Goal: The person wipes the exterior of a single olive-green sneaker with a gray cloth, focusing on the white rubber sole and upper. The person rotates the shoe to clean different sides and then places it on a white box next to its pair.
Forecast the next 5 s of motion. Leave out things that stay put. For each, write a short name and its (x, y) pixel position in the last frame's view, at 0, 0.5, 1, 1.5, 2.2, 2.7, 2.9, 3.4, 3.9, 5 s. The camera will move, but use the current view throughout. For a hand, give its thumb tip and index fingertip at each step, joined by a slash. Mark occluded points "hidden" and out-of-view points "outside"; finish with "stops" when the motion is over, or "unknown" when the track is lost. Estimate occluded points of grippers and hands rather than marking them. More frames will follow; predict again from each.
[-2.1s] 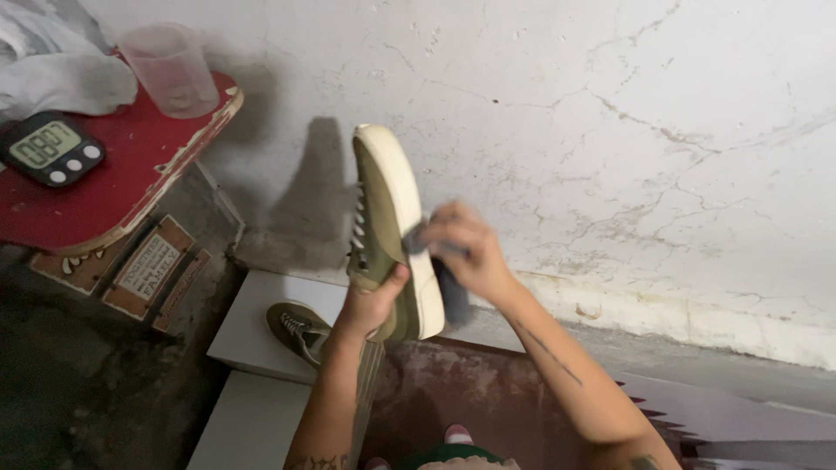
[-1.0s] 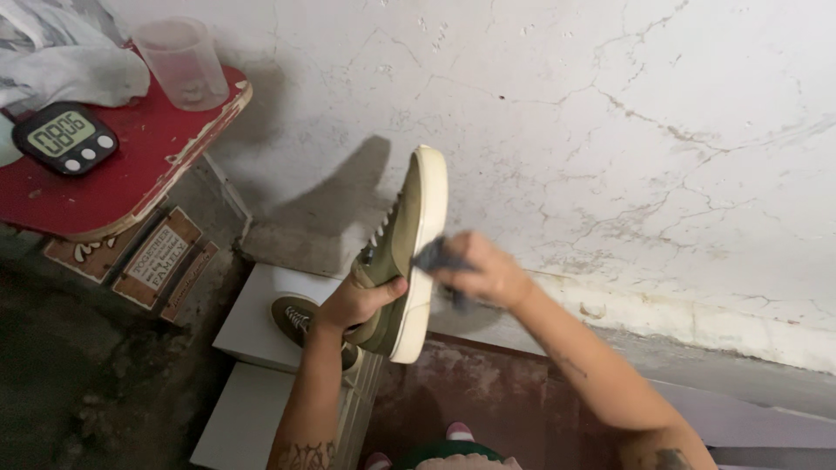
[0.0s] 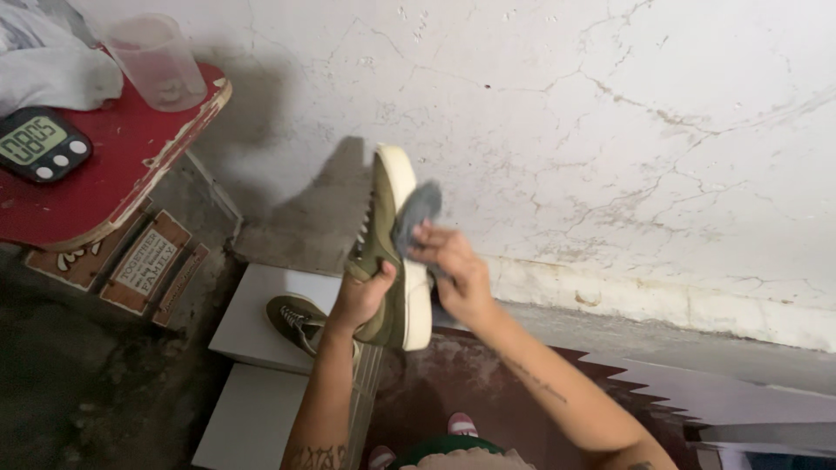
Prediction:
olive-green sneaker with white sole: (391, 248) (397, 244) (406, 263) (414, 303) (406, 287) (407, 291) (415, 294) (395, 304) (370, 258) (383, 267)
gray cloth: (418, 219) (453, 300) (428, 271) (459, 300) (447, 230) (423, 229) (427, 225) (410, 245) (411, 273) (416, 264)
left hand: (395, 263)/(399, 260) (396, 254)/(404, 249) (392, 229)/(423, 233) (441, 277)/(436, 272) (383, 233)/(399, 251) (394, 236)/(406, 254) (414, 248)/(414, 262) (371, 232)/(386, 244) (319, 227)/(341, 223) (338, 216)/(362, 215)
right hand: (441, 267)/(410, 252) (468, 306)/(453, 306) (419, 346)/(427, 294) (459, 245)/(454, 250) (438, 249)/(447, 217) (433, 244)/(423, 225) (420, 223)/(405, 222) (415, 268)/(406, 243) (425, 291)/(410, 276) (410, 287)/(404, 274)

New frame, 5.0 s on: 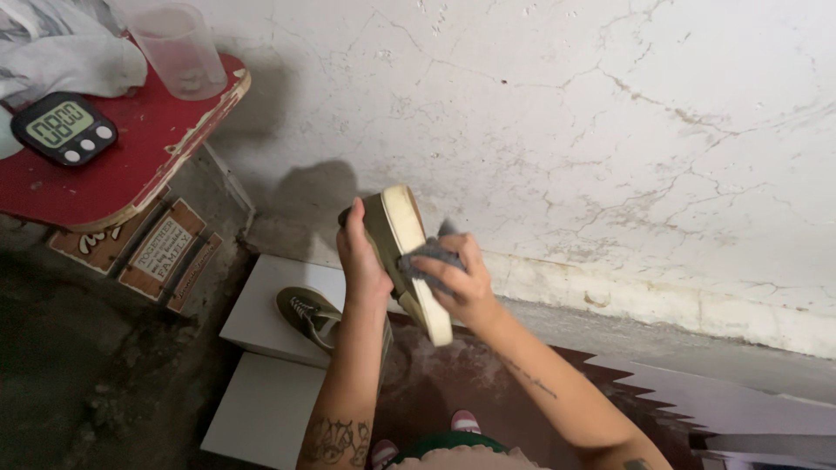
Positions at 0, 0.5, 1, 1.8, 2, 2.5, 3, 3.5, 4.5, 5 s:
olive-green sneaker with white sole: (397, 258) (393, 263) (379, 236) (394, 245) (379, 248) (377, 256) (377, 257) (373, 254) (385, 264) (381, 263)
gray cloth: (431, 256) (429, 276) (461, 304) (491, 253) (498, 237) (433, 228) (446, 216) (471, 226) (439, 237) (399, 241)
left hand: (354, 206)/(378, 206) (346, 211)/(366, 209) (293, 206)/(324, 180) (388, 253)/(398, 246) (395, 249)/(399, 248) (403, 268)/(397, 248) (392, 263)/(395, 255) (368, 268)/(376, 248) (404, 270)/(407, 264) (409, 266)/(409, 256)
right hand: (424, 278)/(419, 266) (424, 288)/(417, 275) (452, 315)/(466, 262) (486, 242)/(497, 207) (492, 216)/(500, 192) (442, 252)/(416, 231) (457, 238)/(438, 211) (470, 228)/(462, 206) (441, 233)/(436, 216) (405, 254)/(394, 239)

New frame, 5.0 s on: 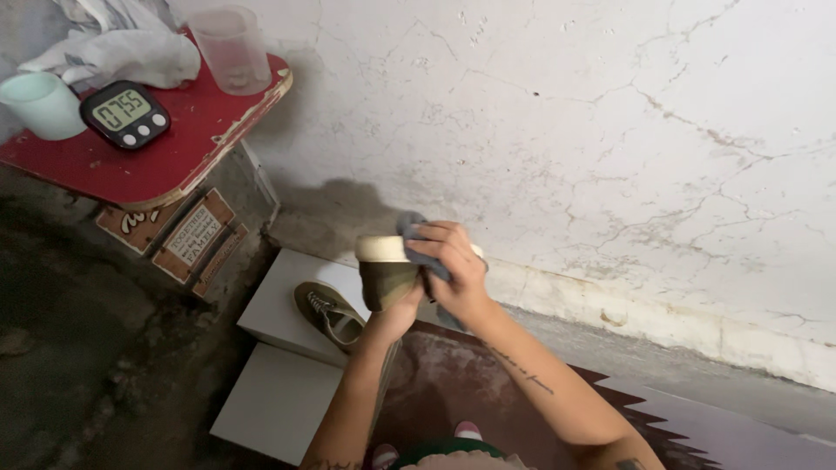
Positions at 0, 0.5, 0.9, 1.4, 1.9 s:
gray cloth: (421, 244) (420, 240) (430, 240) (450, 243) (494, 264)
left hand: (426, 271)/(427, 260) (431, 273)/(428, 264) (423, 271)/(425, 267) (400, 269)/(409, 252) (385, 270)/(400, 247)
right hand: (425, 257)/(416, 242) (424, 270)/(409, 255) (429, 264)/(417, 253) (435, 278)/(423, 257) (519, 235)/(521, 226)

